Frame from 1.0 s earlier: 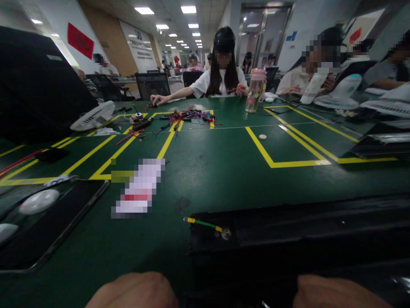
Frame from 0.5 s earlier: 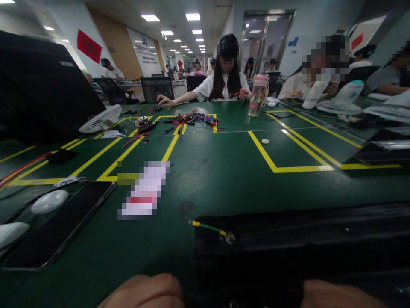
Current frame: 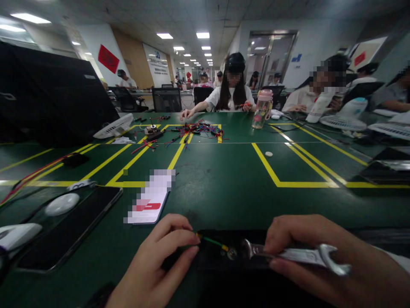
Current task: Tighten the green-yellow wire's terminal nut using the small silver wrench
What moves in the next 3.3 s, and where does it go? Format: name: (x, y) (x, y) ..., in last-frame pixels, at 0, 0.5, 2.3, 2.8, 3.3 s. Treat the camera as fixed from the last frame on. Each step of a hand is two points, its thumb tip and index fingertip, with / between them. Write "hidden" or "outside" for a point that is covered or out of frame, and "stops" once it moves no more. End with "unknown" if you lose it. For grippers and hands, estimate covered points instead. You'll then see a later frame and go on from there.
small silver wrench: hidden (264, 259) hidden hidden (250, 260)
short green-yellow wire: (212, 241) (218, 260) (217, 259) (222, 257) (224, 260)
silver terminal nut: (232, 252) (238, 272) hidden hidden (248, 273)
left hand: (190, 248)/(199, 247) (195, 240)/(202, 240) (200, 226)/(195, 254) (198, 230)/(202, 245) (198, 232)/(202, 252)

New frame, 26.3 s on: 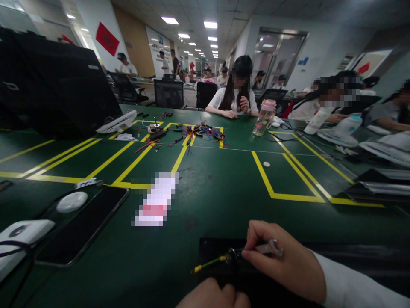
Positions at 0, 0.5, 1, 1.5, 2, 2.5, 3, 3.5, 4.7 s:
small silver wrench: (258, 250) (252, 245) (256, 251) (256, 255) (256, 245) (259, 257) (256, 257) (258, 261) (258, 263)
short green-yellow wire: (209, 263) (209, 263) (210, 263) (210, 263) (210, 257) stops
right hand: (248, 250)/(252, 253) (247, 253)/(248, 253) (251, 256)/(254, 252) (251, 258)/(250, 260) (252, 252)/(251, 252) (251, 261)/(251, 262) (252, 262)/(248, 265) stops

